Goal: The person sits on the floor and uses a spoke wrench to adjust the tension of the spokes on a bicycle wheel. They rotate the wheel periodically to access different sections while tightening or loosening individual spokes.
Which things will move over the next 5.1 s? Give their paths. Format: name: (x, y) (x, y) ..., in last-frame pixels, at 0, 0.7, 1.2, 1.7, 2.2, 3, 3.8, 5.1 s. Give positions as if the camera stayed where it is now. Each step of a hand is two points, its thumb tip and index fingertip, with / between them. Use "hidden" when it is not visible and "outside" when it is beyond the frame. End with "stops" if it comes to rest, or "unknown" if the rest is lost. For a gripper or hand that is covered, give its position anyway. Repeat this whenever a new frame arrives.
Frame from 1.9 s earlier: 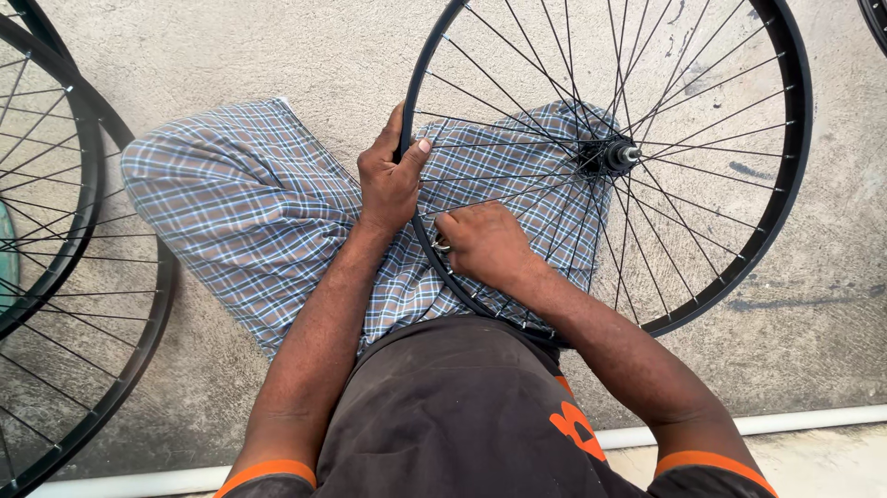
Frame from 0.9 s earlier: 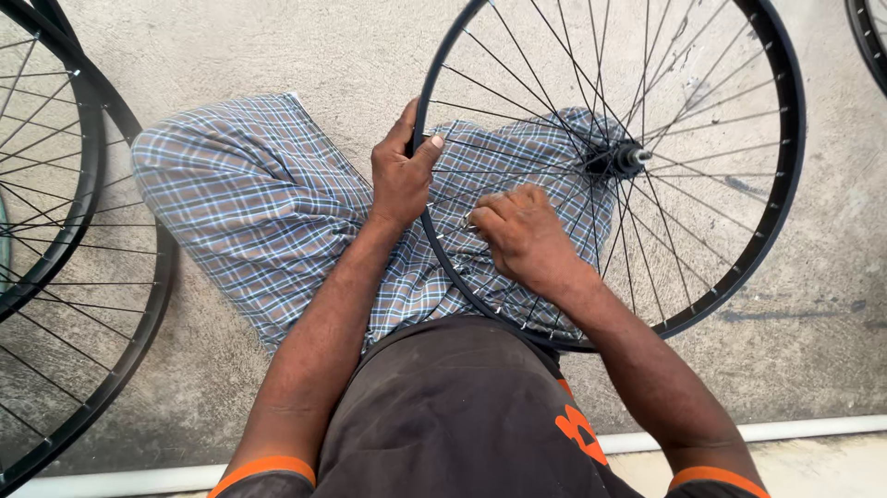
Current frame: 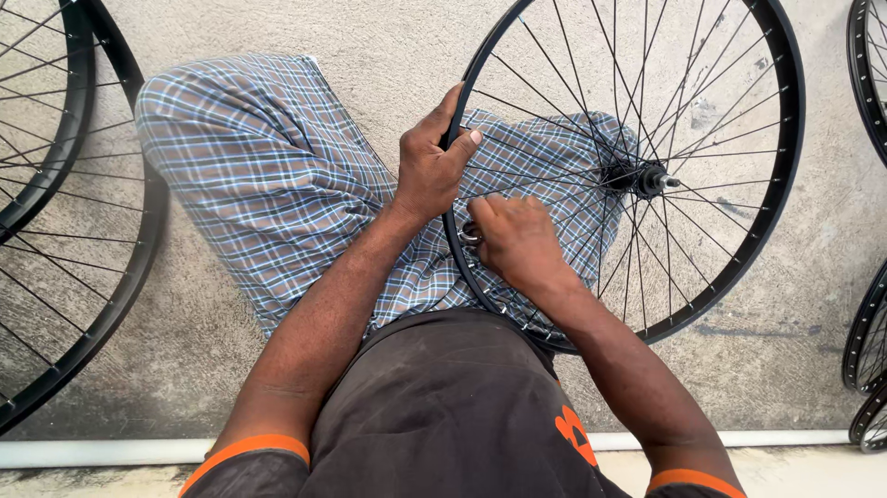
round silver spoke wrench: (470, 234) (471, 228) (468, 227) (473, 220) (487, 231) (460, 176) (502, 213) (462, 226)
left hand: (475, 133)/(460, 81) (476, 127)/(462, 78) (470, 130)/(456, 79) (473, 127)/(459, 79) (477, 133)/(463, 81) (462, 123)/(448, 86) (473, 127)/(461, 84) (456, 135)/(445, 92)
right hand: (478, 239)/(478, 220) (477, 227)/(480, 217) (470, 240)/(473, 215) (478, 224)/(476, 218) (491, 248)/(484, 220) (468, 173)/(467, 160) (493, 215)/(492, 203) (457, 240)/(459, 217)

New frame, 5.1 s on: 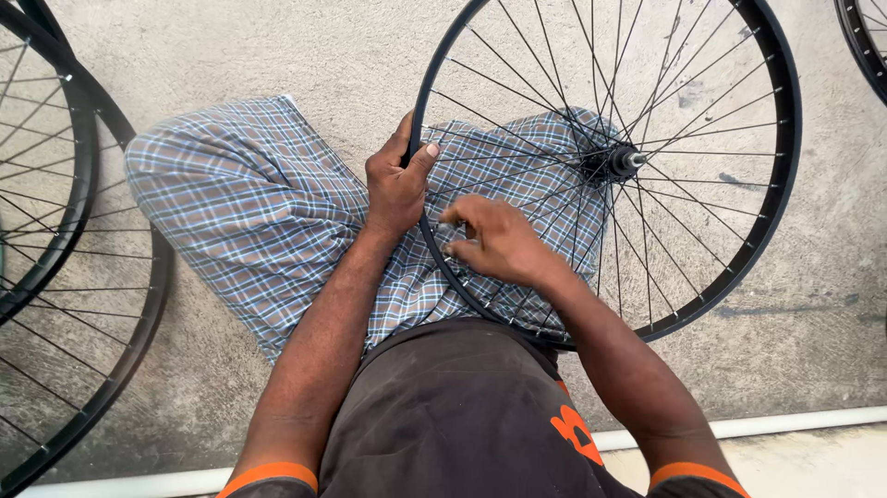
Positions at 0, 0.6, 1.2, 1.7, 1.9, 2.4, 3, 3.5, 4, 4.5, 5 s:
round silver spoke wrench: (452, 235) (458, 233) (452, 216) (457, 204) (477, 207) (456, 220) (453, 227) (460, 228) (458, 230) (480, 206) (449, 216)
left hand: (435, 147)/(419, 108) (443, 143)/(426, 102) (443, 141)/(428, 100) (444, 119)/(430, 81) (442, 123)/(430, 92) (444, 133)/(429, 97) (440, 135)/(428, 100) (449, 139)/(436, 102) (452, 141)/(438, 103) (445, 121)/(433, 82) (436, 135)/(421, 98)
right hand: (450, 249)/(448, 226) (453, 249)/(460, 224) (449, 236)/(442, 204) (459, 217)/(464, 204) (482, 221)/(480, 211) (454, 234)/(447, 206) (456, 237)/(464, 220) (456, 247)/(452, 219) (459, 225)/(464, 224) (477, 218)/(481, 209) (453, 216)/(447, 208)

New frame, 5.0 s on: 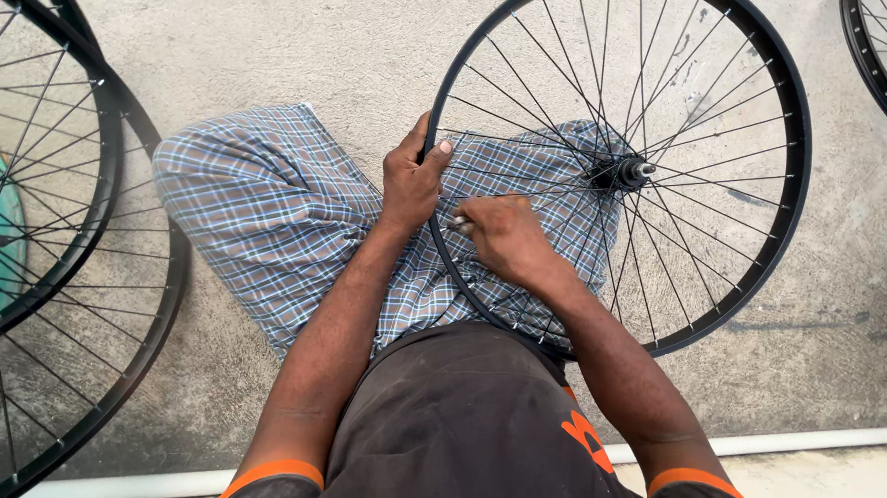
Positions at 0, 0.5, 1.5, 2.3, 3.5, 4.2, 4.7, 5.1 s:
round silver spoke wrench: (460, 224) (449, 235) (455, 240) (457, 233) (451, 226) (466, 227) (464, 238) (466, 246)
right hand: (464, 223)/(458, 216) (454, 239)/(455, 228) (459, 254)/(456, 229) (452, 246)/(452, 220) (455, 233)/(453, 221) (476, 230)/(461, 221) (471, 241)/(466, 227) (474, 255)/(470, 234)

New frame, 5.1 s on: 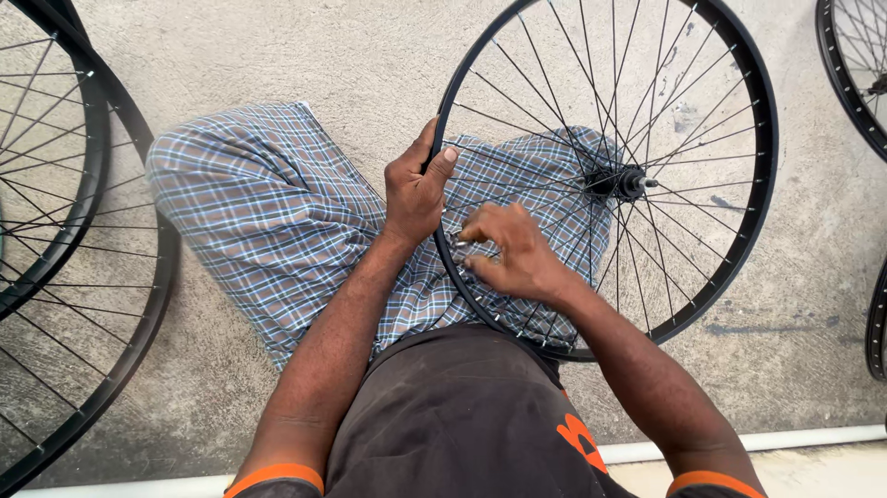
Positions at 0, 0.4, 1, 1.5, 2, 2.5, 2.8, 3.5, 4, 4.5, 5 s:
round silver spoke wrench: (462, 249) (454, 242) (455, 247) (472, 227) (454, 243) (449, 246) (464, 239) (452, 243) (458, 246) (466, 250) (471, 248)
left hand: (453, 152)/(443, 117) (451, 152)/(441, 117) (448, 155)/(439, 119) (443, 127)/(439, 98) (443, 155)/(431, 115) (441, 155)/(426, 115) (444, 155)/(430, 116) (445, 150)/(428, 108) (452, 149)/(437, 107) stops
right hand: (468, 259)/(465, 238) (465, 235)/(466, 235) (464, 244)/(461, 246) (479, 239)/(480, 227) (452, 251)/(450, 235) (451, 246)/(453, 229) (462, 254)/(464, 236) (456, 249)/(454, 237) (463, 244)/(468, 239) (468, 269)/(469, 263) (465, 267)/(457, 241)

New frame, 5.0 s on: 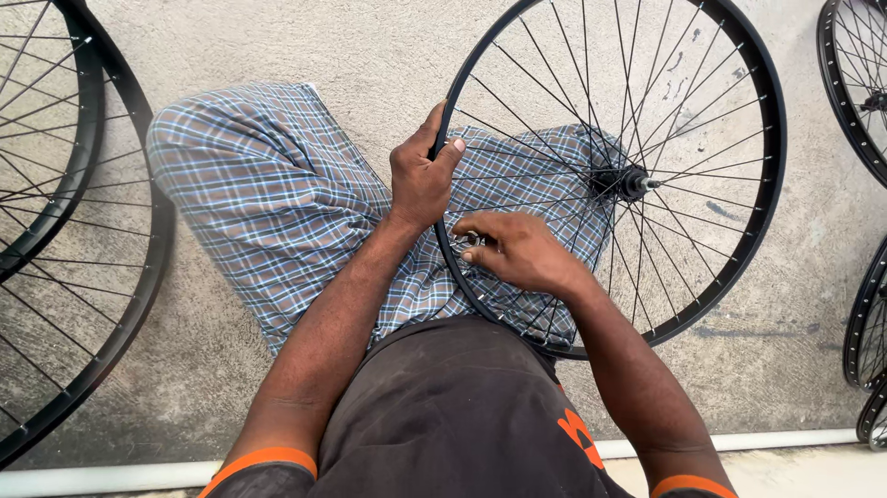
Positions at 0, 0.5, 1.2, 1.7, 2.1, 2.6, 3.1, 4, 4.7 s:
round silver spoke wrench: (471, 242) (456, 238) (480, 210) (456, 214) (463, 225) (481, 222) (475, 223) (464, 219) (467, 212)
right hand: (464, 260)/(457, 234) (471, 236)/(457, 219) (481, 214)/(478, 202) (458, 205)/(458, 207) (456, 239)/(461, 213) (470, 232)/(475, 211) (465, 232)/(471, 219) (468, 218)/(469, 217) (461, 226)/(463, 204)

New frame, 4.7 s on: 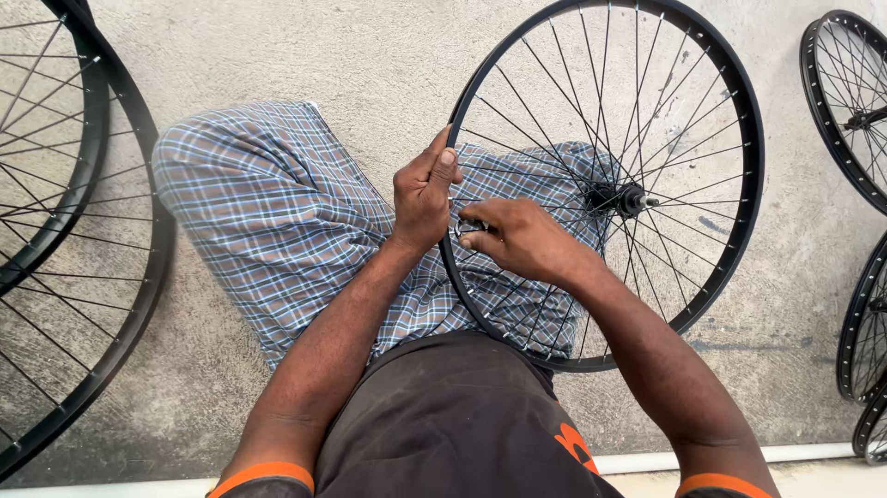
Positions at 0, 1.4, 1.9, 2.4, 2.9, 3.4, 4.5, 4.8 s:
round silver spoke wrench: (466, 228) (458, 229) (458, 233) (466, 223) (465, 208) (442, 219) (444, 227) (448, 230)
left hand: (450, 152)/(455, 124) (453, 157)/(458, 127) (447, 155)/(450, 127) (458, 162)/(445, 129) (445, 134)/(444, 108) (448, 152)/(433, 117) (439, 156)/(432, 124) (428, 151)/(430, 128)
right hand: (459, 242)/(462, 220) (452, 226)/(461, 236) (456, 251)/(459, 220) (468, 233)/(467, 217) (473, 218)/(470, 206) (443, 222)/(441, 217) (439, 242)/(444, 214) (447, 243)/(449, 228)

